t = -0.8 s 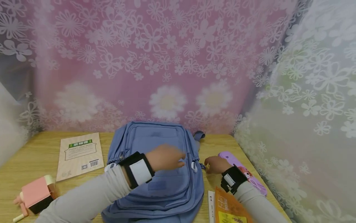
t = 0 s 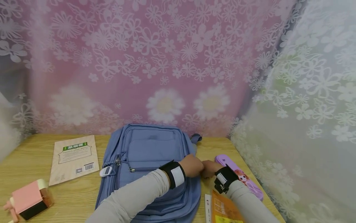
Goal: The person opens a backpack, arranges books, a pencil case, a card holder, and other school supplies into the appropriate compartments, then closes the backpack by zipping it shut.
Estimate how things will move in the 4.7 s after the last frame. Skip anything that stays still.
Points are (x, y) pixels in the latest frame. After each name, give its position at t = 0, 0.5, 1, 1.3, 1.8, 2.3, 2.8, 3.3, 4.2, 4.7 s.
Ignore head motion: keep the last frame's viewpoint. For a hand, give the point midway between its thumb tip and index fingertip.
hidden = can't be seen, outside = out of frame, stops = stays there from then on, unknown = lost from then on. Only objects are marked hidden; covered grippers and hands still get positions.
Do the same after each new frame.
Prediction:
left hand: (199, 171) (198, 170) (197, 169) (198, 165) (197, 170) (204, 189) (198, 172) (187, 164) (190, 164) (201, 177)
right hand: (205, 174) (206, 178) (208, 183) (211, 190) (211, 198) (213, 189) (207, 187) (204, 189) (206, 188) (209, 198)

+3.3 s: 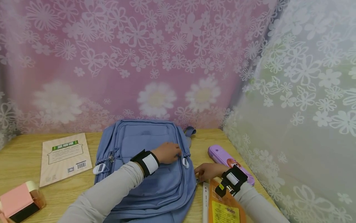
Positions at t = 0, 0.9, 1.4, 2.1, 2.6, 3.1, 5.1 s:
left hand: (181, 157) (183, 157) (195, 169) (196, 174) (196, 173) (187, 168) (114, 215)
right hand: (198, 180) (200, 179) (203, 188) (193, 209) unknown

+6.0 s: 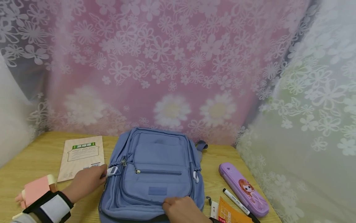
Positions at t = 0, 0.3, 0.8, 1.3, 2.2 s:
left hand: (108, 178) (111, 170) (111, 166) unknown
right hand: (171, 213) (169, 214) (169, 213) (169, 205) (200, 172)

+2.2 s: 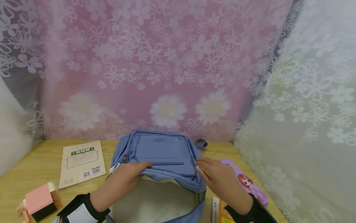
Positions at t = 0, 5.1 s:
left hand: (152, 170) (162, 164)
right hand: (197, 169) (144, 172)

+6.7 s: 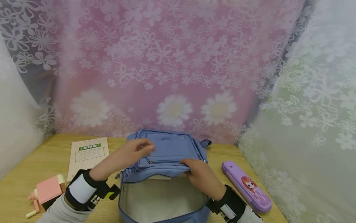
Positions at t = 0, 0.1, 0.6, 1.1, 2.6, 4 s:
beige book with green illustrated cover: (89, 157) (89, 157) (90, 156) (92, 157) (133, 161) (162, 196)
left hand: (156, 148) (147, 137) (110, 151) (110, 161) (118, 145) (150, 186)
right hand: (183, 168) (183, 167) (183, 170) (182, 171) (181, 166) (184, 157)

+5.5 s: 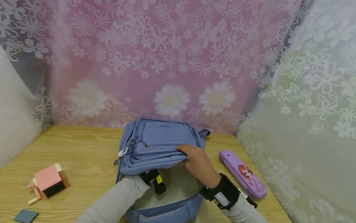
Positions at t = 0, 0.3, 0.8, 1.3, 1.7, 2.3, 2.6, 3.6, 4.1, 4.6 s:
right hand: (182, 153) (184, 150) (181, 155) (177, 181) (165, 182) (142, 162) (142, 163) (142, 162) (144, 180) (141, 219)

